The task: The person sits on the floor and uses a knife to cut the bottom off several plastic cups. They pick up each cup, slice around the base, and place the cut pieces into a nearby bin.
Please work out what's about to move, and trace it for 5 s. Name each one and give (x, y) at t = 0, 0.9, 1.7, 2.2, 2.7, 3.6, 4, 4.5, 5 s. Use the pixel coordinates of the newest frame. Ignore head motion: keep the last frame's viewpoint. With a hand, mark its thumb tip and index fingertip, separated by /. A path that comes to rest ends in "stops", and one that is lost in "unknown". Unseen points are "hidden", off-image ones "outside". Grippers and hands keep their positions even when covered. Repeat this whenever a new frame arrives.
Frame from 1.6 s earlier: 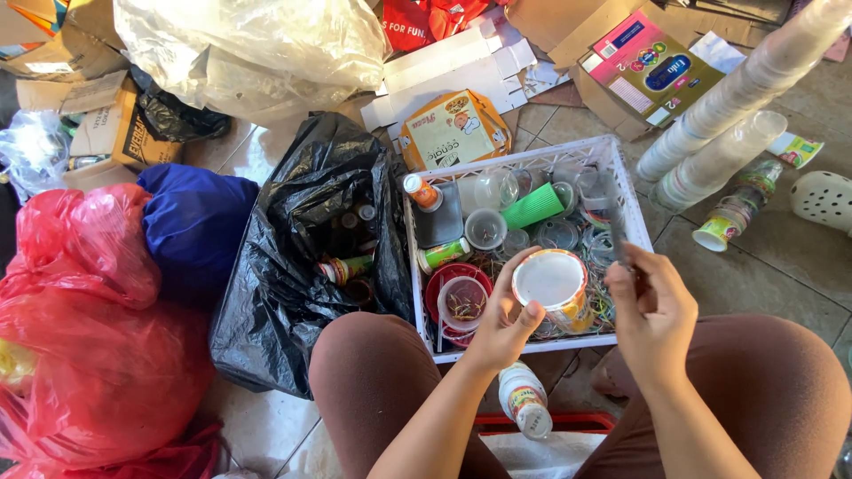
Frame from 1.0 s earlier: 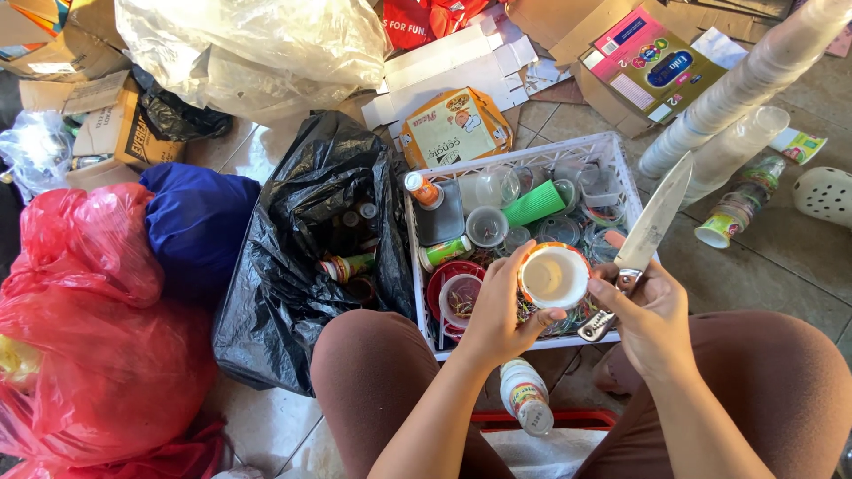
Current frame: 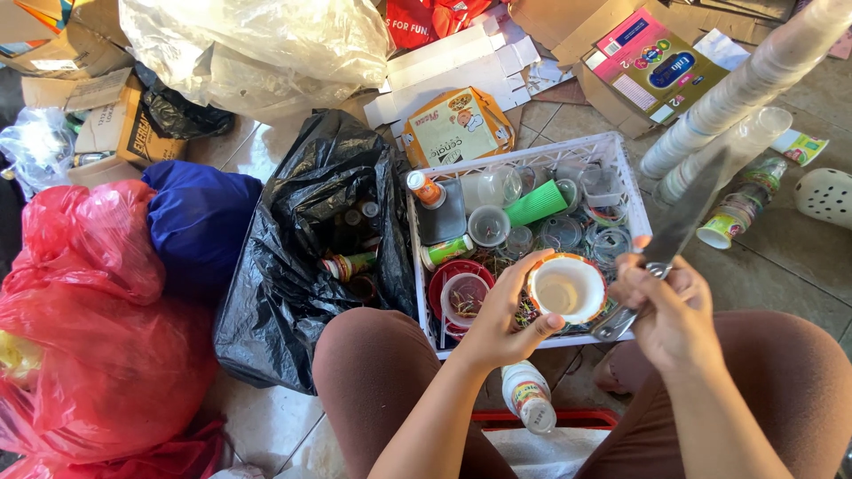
kitchen knife: (663, 247) (645, 247) (639, 251) (646, 254) (615, 255) (607, 248) (609, 246) (606, 250) (623, 267)
white plastic cup with orange label: (566, 290) (519, 398) (536, 401) (534, 411) stops
green and yellow Teh Gelas cup: hidden hidden hidden hidden hidden (327, 323) (351, 319) (339, 310) (450, 286)
left hand: (563, 320)/(547, 254) (545, 430)/(517, 350) (544, 428)/(527, 333) (482, 341)/(445, 291) (376, 357)/(386, 333) (366, 357)/(349, 342) (349, 330)/(347, 328) (332, 350)/(330, 342) (422, 327)/(420, 311)
right hand: (633, 278)/(639, 245) (612, 276)/(629, 237) (613, 277)/(622, 239) (622, 276)/(633, 250) (601, 274)/(620, 235) (600, 260)/(616, 227) (600, 260)/(618, 227) (595, 268)/(614, 234) (609, 288)/(628, 246)

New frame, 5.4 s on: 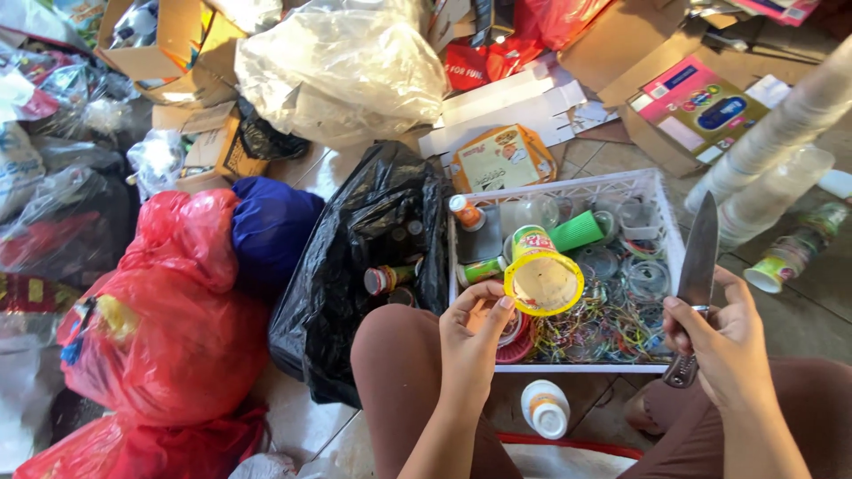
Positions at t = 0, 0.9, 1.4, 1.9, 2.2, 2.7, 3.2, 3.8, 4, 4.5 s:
kitchen knife: (694, 290) (670, 285) (664, 273) (678, 272) (678, 272) (683, 274) (681, 273) (666, 277) (661, 275) (612, 307)
green and yellow Teh Gelas cup: (541, 270) (571, 252) (598, 255) (590, 242) (585, 240) (568, 237) (608, 270) (595, 279) (588, 280) (526, 252)
left hand: (507, 305)/(506, 293) (549, 282)/(549, 274) (571, 301)/(572, 289) (559, 288)/(560, 282) (557, 283)/(558, 281) (553, 277)/(550, 279) (582, 297)/(584, 293) (581, 293)/(592, 291) (577, 294)/(589, 286) (516, 260)/(527, 255)
right hand: (672, 304)/(695, 271) (653, 306)/(681, 269) (635, 309)/(672, 261) (646, 308)/(693, 259) (647, 305)/(694, 258) (653, 305)/(701, 260) (649, 307)/(699, 259) (639, 314)/(690, 259) (634, 316)/(684, 257) (626, 324)/(626, 324)

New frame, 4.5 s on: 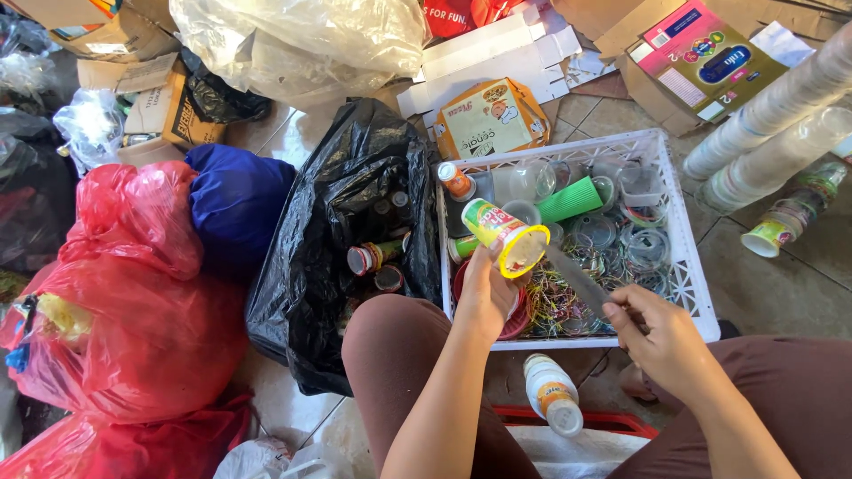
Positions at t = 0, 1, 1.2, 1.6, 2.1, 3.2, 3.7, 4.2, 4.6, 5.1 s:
right hand: (611, 314)/(610, 313) (607, 319)/(592, 287) (604, 315)/(591, 280) (603, 317)/(588, 286) (604, 314)/(589, 280) (604, 315)/(587, 284) (599, 317)/(582, 287) (594, 312)/(578, 282) stops

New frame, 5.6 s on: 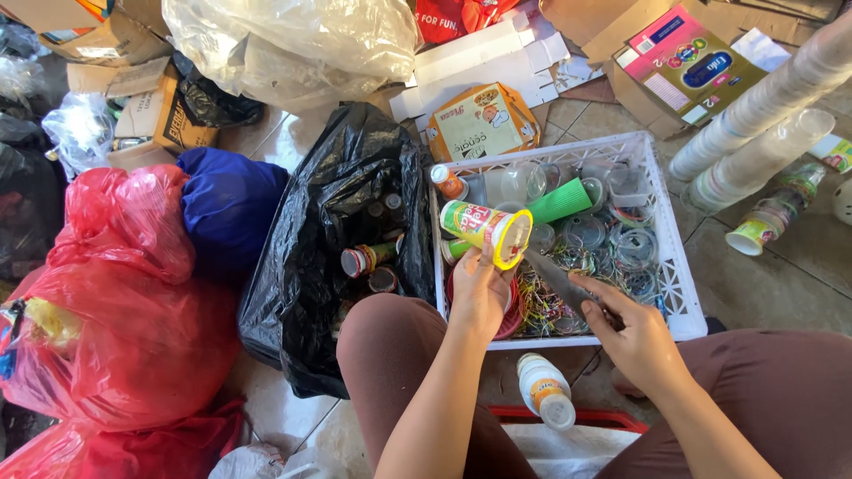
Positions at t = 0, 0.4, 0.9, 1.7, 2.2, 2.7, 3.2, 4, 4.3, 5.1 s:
kitchen knife: (576, 295) (583, 296) (575, 301) (570, 297) (554, 294) (549, 301) (607, 314) (650, 307) (642, 305) (626, 306)
green and yellow Teh Gelas cup: (487, 230) (499, 233) (495, 229) (489, 226) (484, 229) (488, 231) (487, 241) (532, 291) stops
left hand: (489, 248)/(498, 235) (495, 254)/(504, 235) (494, 257)/(503, 237) (485, 248)/(499, 233) (483, 245)/(495, 234) (496, 260)/(507, 240) (500, 267)/(480, 244) (518, 294)/(527, 290) (520, 300)/(531, 295) (510, 276)/(537, 289)
right hand: (587, 311)/(576, 278) (592, 312)/(581, 283) (586, 316)/(573, 285) (581, 313)/(569, 285) (572, 311)/(555, 284) (570, 324)/(555, 293) (616, 317)/(609, 281) (619, 317)/(669, 275) (614, 320)/(663, 275) (607, 322)/(652, 274)

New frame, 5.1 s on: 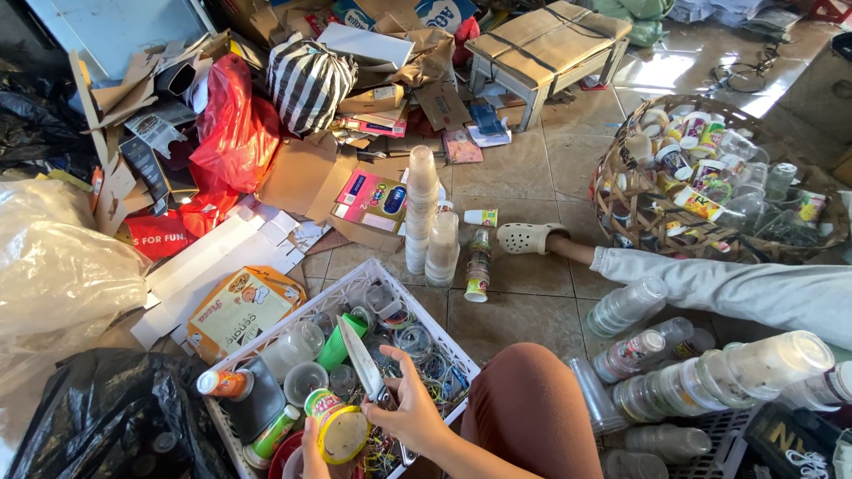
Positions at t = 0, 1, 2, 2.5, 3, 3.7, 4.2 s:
kitchen knife: (375, 387) (377, 388) (399, 360) (356, 426) (349, 437) (349, 433) (357, 431)
green and yellow Teh Gelas cup: (335, 424) (349, 429) (280, 406) (229, 412) (227, 410) stops
left hand: (304, 420)/(340, 412) (329, 421)/(359, 410) (247, 435)/(279, 392) (232, 449)/(212, 404) (240, 442)/(210, 406) (244, 439)/(205, 405) (250, 440)/(191, 405)
right hand: (367, 410)/(381, 350) (370, 406)/(379, 349) (391, 381)/(397, 323) (368, 436)/(346, 406) (358, 443)/(333, 416) (358, 436)/(333, 413) (366, 433)/(342, 411)

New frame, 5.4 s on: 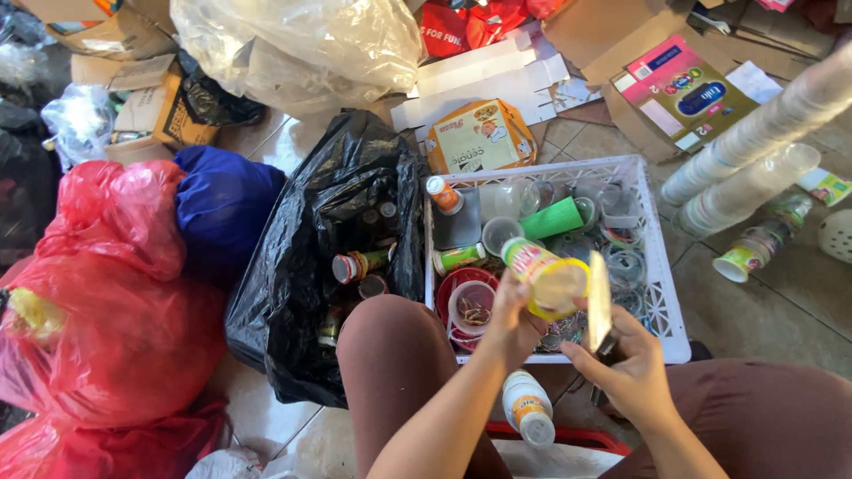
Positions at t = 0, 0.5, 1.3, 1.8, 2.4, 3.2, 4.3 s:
kitchen knife: (600, 326) (603, 328) (582, 321) (584, 334) (576, 334) (575, 344) (580, 358)
green and yellow Teh Gelas cup: (546, 275) (565, 279) (502, 248) (523, 251) (504, 248) (494, 247) (491, 250)
left hand: (529, 290)/(532, 260) (553, 300)/(549, 268) (514, 277)/(486, 238) (534, 293)/(481, 226) (511, 275)/(485, 237) (515, 277)/(478, 238) (522, 282)/(477, 245)
right hand: (569, 355)/(578, 304) (575, 348)/(578, 322) (592, 335)/(582, 296) (591, 338)/(575, 305) (584, 341)/(570, 308) (582, 344)/(566, 310) (581, 340)/(560, 317)

